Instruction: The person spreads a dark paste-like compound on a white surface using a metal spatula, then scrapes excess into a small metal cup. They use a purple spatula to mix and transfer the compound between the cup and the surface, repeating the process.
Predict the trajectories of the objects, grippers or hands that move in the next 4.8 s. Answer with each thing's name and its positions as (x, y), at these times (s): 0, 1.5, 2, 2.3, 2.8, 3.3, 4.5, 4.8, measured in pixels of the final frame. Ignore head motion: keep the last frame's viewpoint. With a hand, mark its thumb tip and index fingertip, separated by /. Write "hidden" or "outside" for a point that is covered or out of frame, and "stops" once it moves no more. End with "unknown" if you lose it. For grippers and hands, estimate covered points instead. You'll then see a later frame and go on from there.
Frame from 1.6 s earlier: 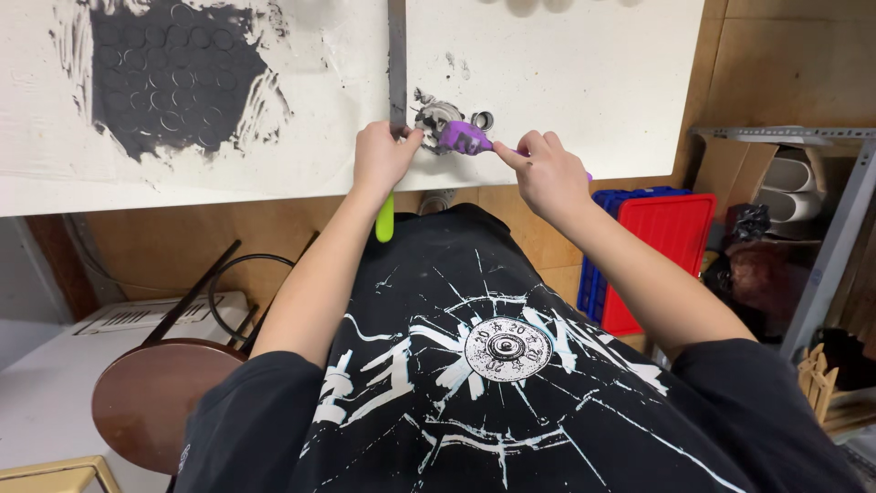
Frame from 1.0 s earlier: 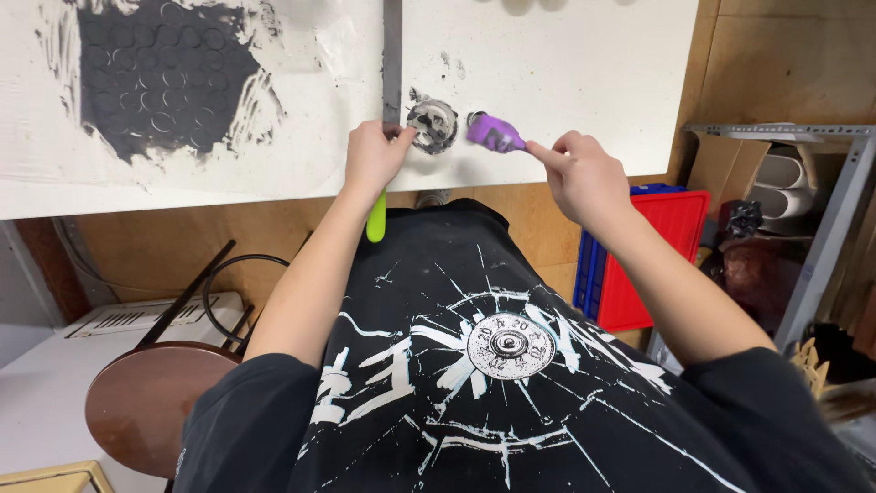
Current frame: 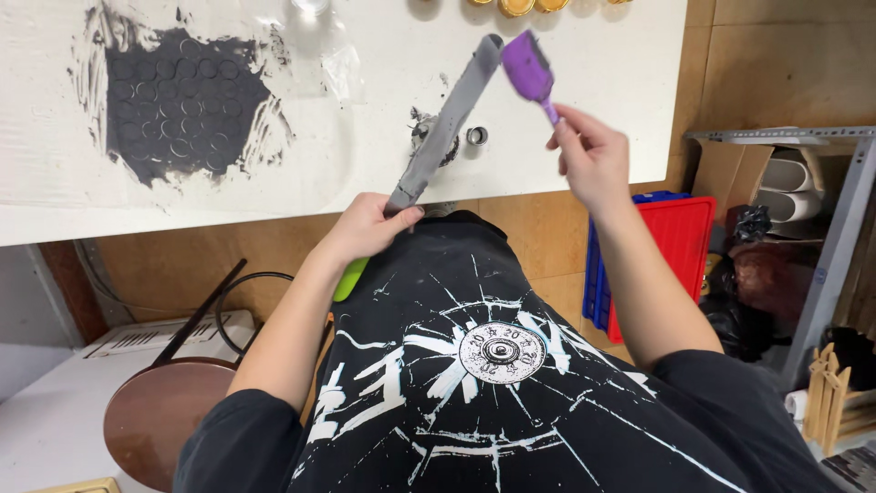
green-handled metal spatula: (426, 162) (376, 175) (369, 173) (375, 178) (403, 179) (395, 172) (375, 157) (409, 128)
purple silicone spatula: (549, 110) (599, 135) (590, 155) (574, 162) (524, 171) (548, 162) (512, 192) (502, 174)
left hand: (420, 213)/(408, 227) (338, 188)/(344, 171) (328, 174)/(332, 167) (336, 178)/(339, 175) (384, 175)/(384, 173) (365, 168)/(365, 168) (369, 179)/(349, 171) (403, 151)/(392, 145)
right hand: (559, 126)/(550, 108) (618, 140)/(605, 131) (610, 161)/(603, 151) (592, 168)/(587, 160) (541, 175)/(534, 168) (571, 169)/(555, 157) (532, 201)/(516, 189) (524, 192)/(507, 177)

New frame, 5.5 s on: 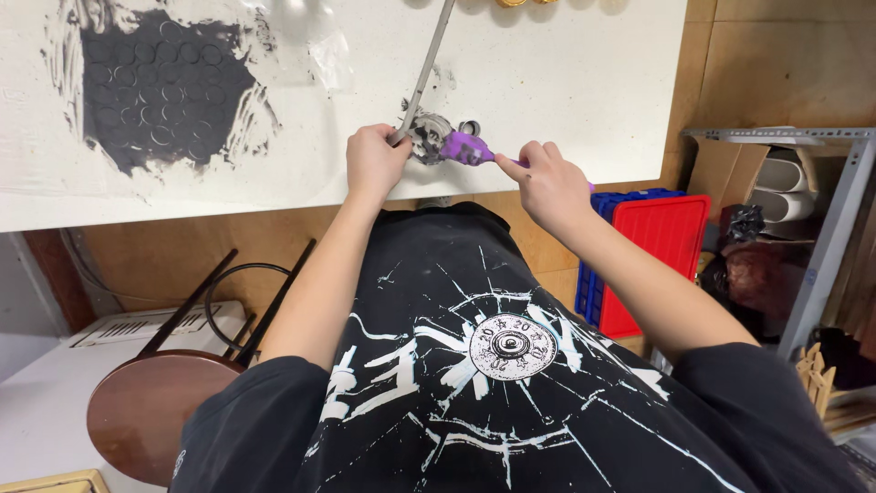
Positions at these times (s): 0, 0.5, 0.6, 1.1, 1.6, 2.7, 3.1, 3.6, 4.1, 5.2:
green-handled metal spatula: (411, 112) (408, 116) (407, 117) (403, 115) (406, 112) (406, 111) (406, 114) (412, 120) (419, 123) (432, 129)
purple silicone spatula: (493, 157) (507, 172) (503, 176) (502, 155) (484, 155) (449, 157) (462, 165) (479, 179) (509, 179) (474, 177)
small paste-smeared cup: (430, 137) (429, 141) (430, 139) (427, 136) (423, 136) (427, 137) (427, 141) (430, 147) (431, 148) (437, 159)
left hand: (407, 139)/(399, 147) (409, 143)/(403, 152) (410, 144)/(405, 151) (410, 144)/(405, 144) (409, 140)/(407, 130) (408, 144)/(404, 135) (405, 143)/(404, 136) (412, 148)/(409, 141) (408, 158)/(408, 139) (422, 156)/(419, 144)
right hand: (526, 175)/(496, 158) (524, 188)/(508, 171) (520, 191)/(503, 176) (519, 174)/(505, 153) (502, 175)/(488, 159) (471, 182)/(454, 160) (487, 189)/(466, 168) (508, 206)/(484, 183) (527, 202)/(516, 179) (492, 189)/(479, 183)

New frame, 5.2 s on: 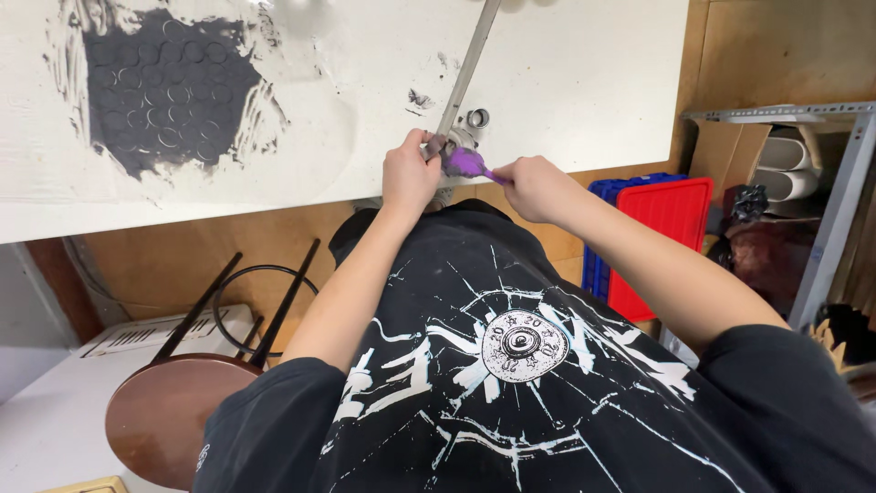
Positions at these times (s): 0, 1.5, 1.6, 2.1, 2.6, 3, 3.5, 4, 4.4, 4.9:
green-handled metal spatula: (445, 125) (439, 119) (437, 119) (428, 124) (408, 122) (344, 140) (327, 164) (333, 152) (337, 148) (347, 146)
purple silicone spatula: (489, 173) (475, 174) (476, 175) (490, 174) (505, 168) (469, 145) (455, 107) (459, 104) (448, 133) (526, 211)
small paste-smeared cup: (452, 155) (434, 144) (434, 144) (436, 146) (423, 142) (399, 149) (399, 149) (417, 154) (398, 165) (411, 190)
left hand: (435, 153)/(431, 140) (444, 150)/(411, 113) (440, 150)/(411, 111) (426, 152)/(418, 151) (418, 150)/(405, 145) (367, 178)/(354, 169) (363, 196)/(351, 190) (367, 178)/(357, 172) (355, 173)/(347, 159) (349, 181)/(333, 135)
right hand: (507, 184)/(493, 178) (487, 198)/(476, 173) (488, 199)/(476, 173) (503, 199)/(494, 174) (517, 192)/(508, 166) (466, 158)/(463, 170) (441, 128)/(446, 115) (438, 134)/(449, 130) (425, 160)/(436, 153) (503, 208)/(505, 209)

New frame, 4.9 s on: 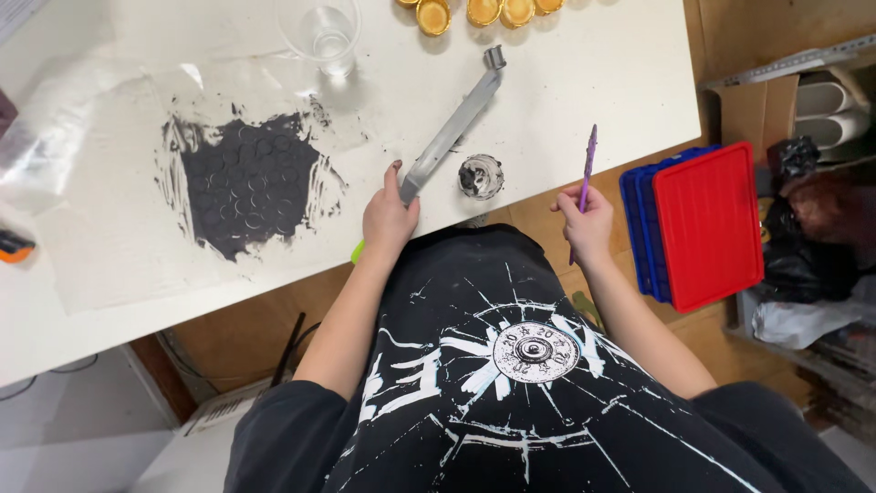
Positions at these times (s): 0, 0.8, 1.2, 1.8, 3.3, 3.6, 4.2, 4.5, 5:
purple silicone spatula: (584, 192) (602, 172) (595, 170) (584, 186) (562, 213) (562, 209) (554, 227) (554, 237) (560, 248)
small metal cylindrical cutter: (494, 58) (486, 70) (500, 113) (529, 180) (483, 181) (487, 185) (489, 191) (493, 196) (499, 210)
left hand: (415, 200)/(395, 162) (487, 82)/(468, 62) (484, 129)/(482, 121) (510, 189)/(508, 181) (471, 186)/(473, 183) (478, 187)/(476, 189) (480, 194)/(475, 188) (485, 204)/(474, 200) (484, 219)/(476, 214)
right hand: (561, 194)/(563, 195) (582, 178)/(581, 179) (604, 172)/(583, 179) (597, 192)/(575, 190) (570, 223)/(560, 210) (570, 220)/(562, 205) (565, 231)/(545, 238) (568, 236)/(549, 253) (571, 243)/(556, 267)

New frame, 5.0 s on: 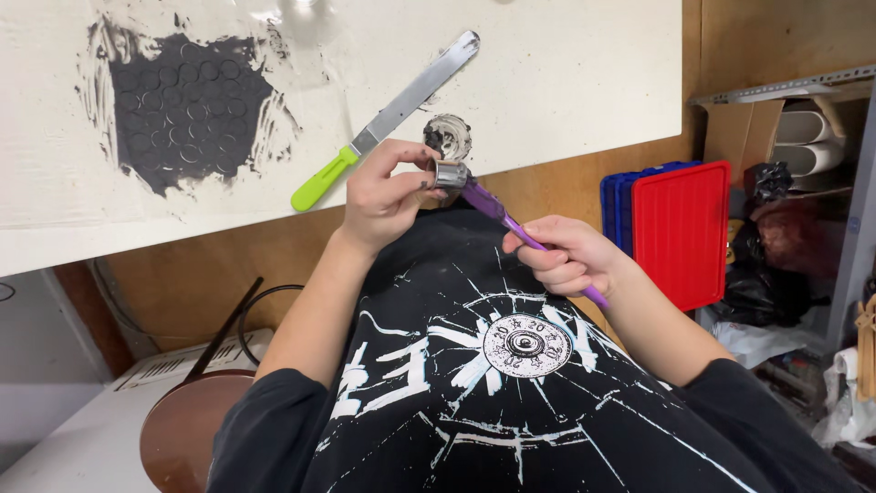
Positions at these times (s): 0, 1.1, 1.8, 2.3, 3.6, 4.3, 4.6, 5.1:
purple silicone spatula: (519, 231) (489, 174) (502, 179) (514, 180) (497, 176) (508, 165) (498, 153) (513, 160)
small metal cylindrical cutter: (450, 174) (431, 141) (442, 140) (441, 139) (439, 133) (424, 138) stops
left hand: (441, 187)/(431, 180) (426, 148)/(421, 143) (437, 149)/(431, 145) (436, 147)/(430, 144) (435, 141)/(428, 137) (418, 146)/(416, 144) (414, 148)/(410, 146) (418, 149)/(419, 155)
right hand: (531, 228)/(511, 250) (502, 193)/(490, 170) (518, 197)/(506, 175) (524, 192)/(511, 177) (507, 190)/(498, 175) (526, 178)/(519, 168) (525, 155)/(503, 152) (526, 166)/(516, 164)

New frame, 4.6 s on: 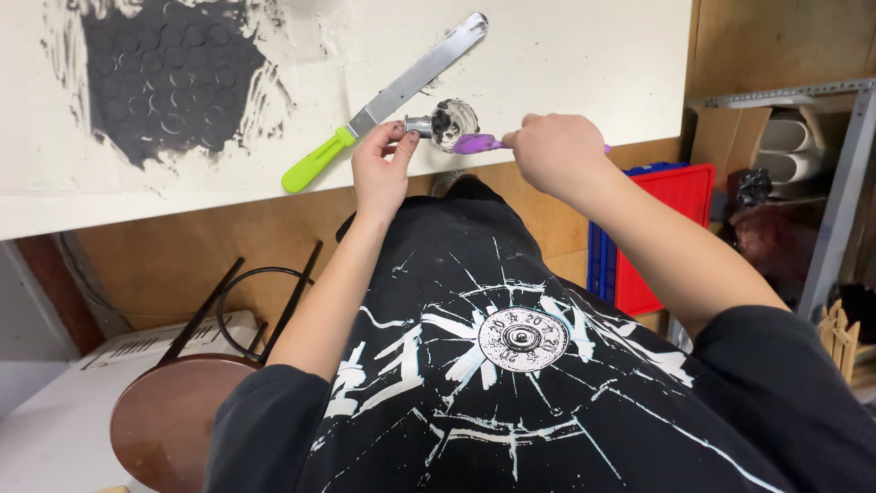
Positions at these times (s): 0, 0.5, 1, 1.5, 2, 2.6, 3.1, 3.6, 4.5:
purple silicone spatula: (501, 142) (516, 151) (506, 133) (494, 125) (503, 137) (494, 138) (504, 134) (504, 131) (513, 147)
small paste-smeared cup: (454, 125) (460, 121) (455, 125) (458, 108) (456, 102) (466, 99) (473, 99) (472, 97) (467, 109)
small metal cylindrical cutter: (418, 126) (423, 127) (422, 122) (422, 99) (413, 97) (412, 97) (412, 97) (411, 96) (428, 100)
left hand: (415, 133)/(411, 132) (419, 135)/(419, 141) (415, 130)/(419, 140) (415, 111)/(422, 117) (406, 108)/(413, 112) (405, 106)/(412, 108) (405, 107)/(413, 109) (404, 108)/(412, 110) (412, 104)/(430, 103)
right hand: (529, 146)/(506, 142) (529, 158)/(518, 155) (519, 145)/(510, 134) (506, 132)/(494, 126) (516, 149)/(506, 138) (504, 149)/(497, 139) (513, 145)/(506, 135) (514, 143)/(508, 136) (523, 158)/(518, 144)

